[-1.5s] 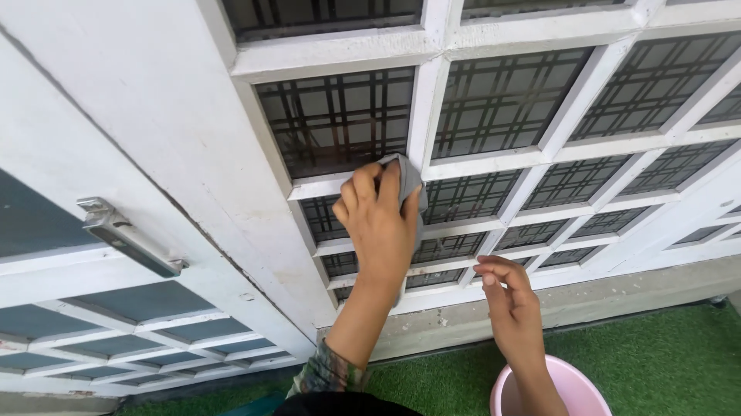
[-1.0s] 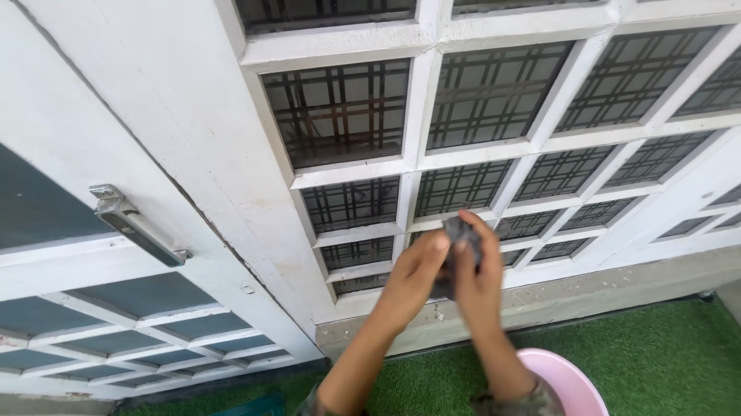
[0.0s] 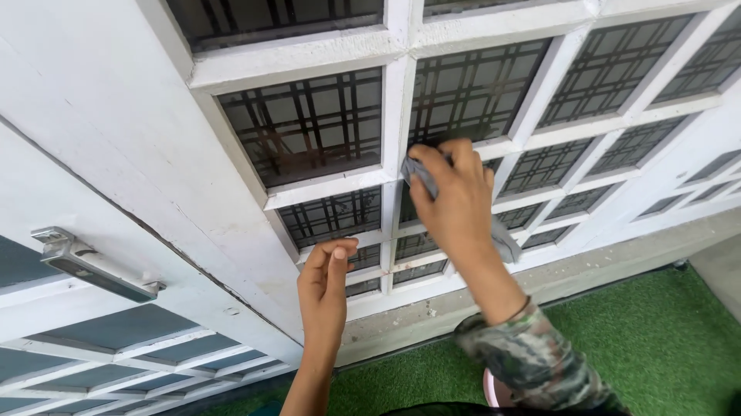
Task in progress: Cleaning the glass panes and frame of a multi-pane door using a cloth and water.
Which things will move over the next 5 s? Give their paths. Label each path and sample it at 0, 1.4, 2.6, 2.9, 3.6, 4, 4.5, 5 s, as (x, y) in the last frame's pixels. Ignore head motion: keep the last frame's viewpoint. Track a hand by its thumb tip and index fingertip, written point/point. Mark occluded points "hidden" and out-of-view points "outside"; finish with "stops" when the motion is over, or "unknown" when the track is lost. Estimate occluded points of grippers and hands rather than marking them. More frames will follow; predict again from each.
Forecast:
gray cleaning cloth: (424, 179) (561, 215) (514, 167) (512, 185) (522, 179) (502, 205) (492, 207) (390, 234)
left hand: (340, 250)/(354, 246) (322, 271)/(329, 262) (400, 155)/(379, 144) (403, 137)/(388, 141) (400, 140)/(385, 142) (400, 138)/(387, 143) (401, 142)/(388, 145) (352, 224)/(346, 214)
right hand: (416, 182)/(416, 154) (574, 154)/(574, 137) (552, 72)/(568, 75) (531, 123)/(542, 127) (542, 96)/(559, 98) (519, 146)/(535, 144) (521, 144)/(536, 145) (402, 156)/(412, 148)

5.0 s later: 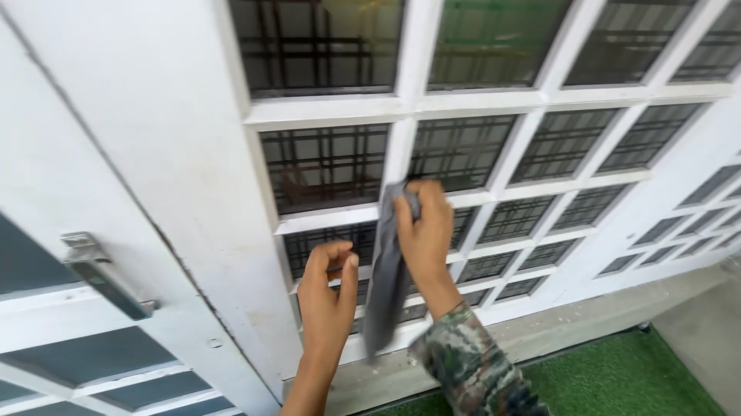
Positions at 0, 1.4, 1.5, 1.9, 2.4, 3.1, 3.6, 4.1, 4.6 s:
gray cleaning cloth: (387, 268) (385, 260) (389, 271) (391, 244) (353, 257) (272, 151) (483, 161) (477, 164) (532, 142)
left hand: (353, 257)/(348, 248) (332, 279)/(334, 273) (334, 280)/(337, 274) (335, 281)/(337, 275) (336, 252)/(347, 236) (271, 226)/(283, 219) (253, 225)/(257, 214) (369, 203)/(366, 183) (478, 137)/(490, 102)
right hand: (400, 200)/(409, 193) (397, 182)/(406, 183) (394, 203)/(402, 205) (397, 184)/(412, 188) (355, 226)/(367, 200) (303, 146)/(292, 125) (513, 110)/(517, 111) (496, 129)/(502, 113) (560, 102)/(570, 104)

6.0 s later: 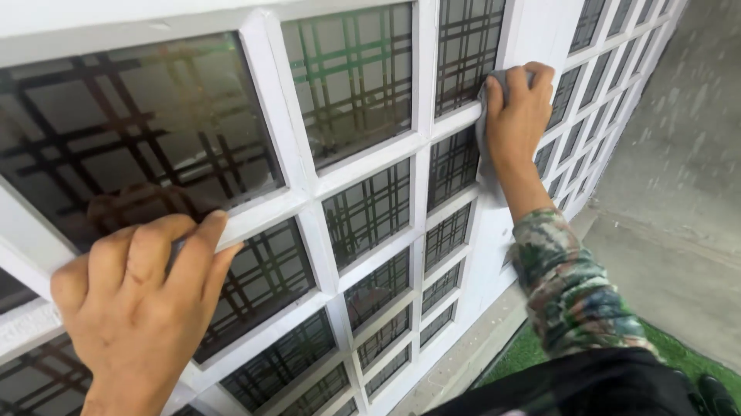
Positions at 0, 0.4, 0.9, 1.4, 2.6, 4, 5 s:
gray cleaning cloth: (487, 133) (466, 190) (464, 32) (509, 119) (493, 79) (443, 230) (383, 333)
left hand: (227, 250)/(210, 220) (237, 246)/(218, 222) (245, 246)/(226, 220) (242, 261)/(227, 227) (263, 233)/(251, 211) (263, 238)/(258, 216) (271, 247)/(264, 213)
right hand: (493, 80)/(505, 80) (461, 128)/(456, 104) (494, 45)/(496, 9) (512, 90)/(502, 58) (444, 14)/outside (446, 223)/(449, 209) (376, 283)/(381, 264)

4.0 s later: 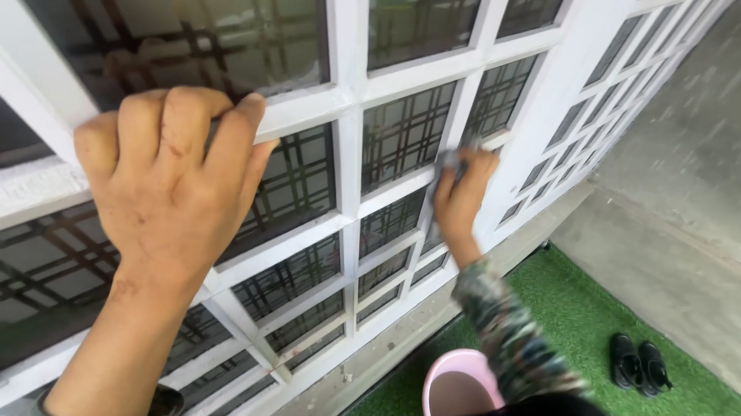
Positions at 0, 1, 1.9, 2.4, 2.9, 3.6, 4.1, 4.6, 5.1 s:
gray cleaning cloth: (447, 176) (368, 275) outside (91, 387) (178, 346) (58, 398) outside outside (208, 289)
left hand: (241, 155)/(236, 125) (251, 167)/(245, 123) outside (73, 403)/(24, 373) (164, 338)/(165, 321) outside outside outside/(126, 396) outside/(94, 396)
right hand: (452, 169)/(459, 154) (368, 223)/(376, 204) (329, 355)/(319, 340) outside/(316, 387) (195, 351)/(196, 311) (90, 345)/(86, 339) (38, 384)/(22, 382) (212, 372)/(193, 357) (204, 273)/(216, 259)

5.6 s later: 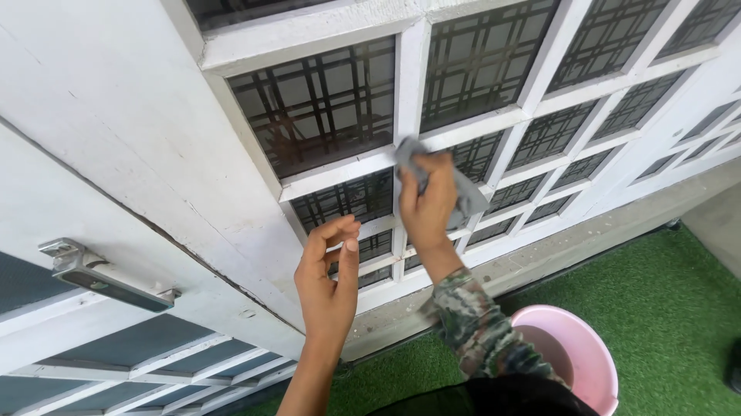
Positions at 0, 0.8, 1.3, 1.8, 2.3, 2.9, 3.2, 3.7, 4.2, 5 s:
gray cleaning cloth: (446, 185) (420, 154) (419, 189) (458, 182) (490, 162) (544, 169) (598, 141) (538, 111) (635, 124) outside
left hand: (350, 237)/(349, 222) (369, 245)/(369, 230) (369, 243)/(369, 229) (352, 254)/(352, 242) (389, 239)/(390, 223) (492, 200)/(487, 186) (536, 196)/(507, 176) (573, 119)/(586, 76) (650, 145)/(684, 112) outside
right hand: (408, 168)/(417, 161) (410, 147)/(428, 141) (416, 152)/(430, 150) (483, 131)/(493, 135) (509, 129)/(519, 127) (588, 114)/(595, 113) (613, 117)/(617, 121) (652, 201)/(645, 186) (660, 212)/(644, 206) outside

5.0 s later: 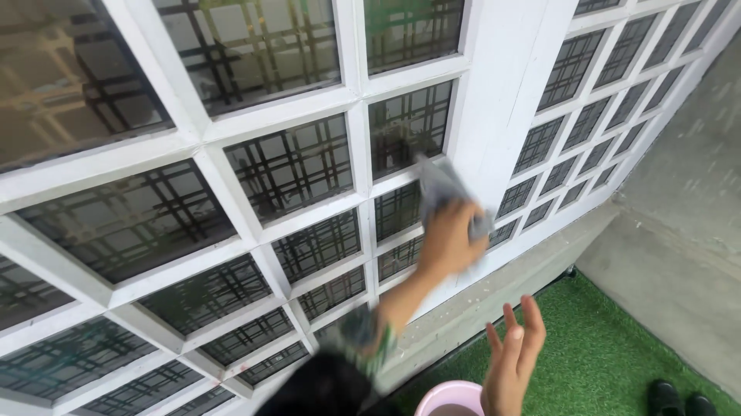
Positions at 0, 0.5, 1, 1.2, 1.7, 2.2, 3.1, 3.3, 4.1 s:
gray cleaning cloth: (446, 196) (389, 177) (354, 192) (330, 140) (373, 116) (429, 72) (330, 105) (320, 13) (338, 44)
left hand: (483, 239)/(478, 214) (332, 265)/(299, 223) (260, 292)/(252, 273) (266, 291)/(262, 272) (246, 274)/(245, 253) (197, 272)/(195, 256) (228, 285)/(233, 273) (219, 292)/(223, 279) (258, 306)/(263, 294)
right hand: (520, 327)/(531, 301) (408, 171)/(424, 160) (355, 192)/(360, 187) (345, 124)/(353, 127) (400, 105)/(403, 94) (421, 67)/(431, 61) (316, 93)/(329, 87) outside (322, 22)/(337, 32)

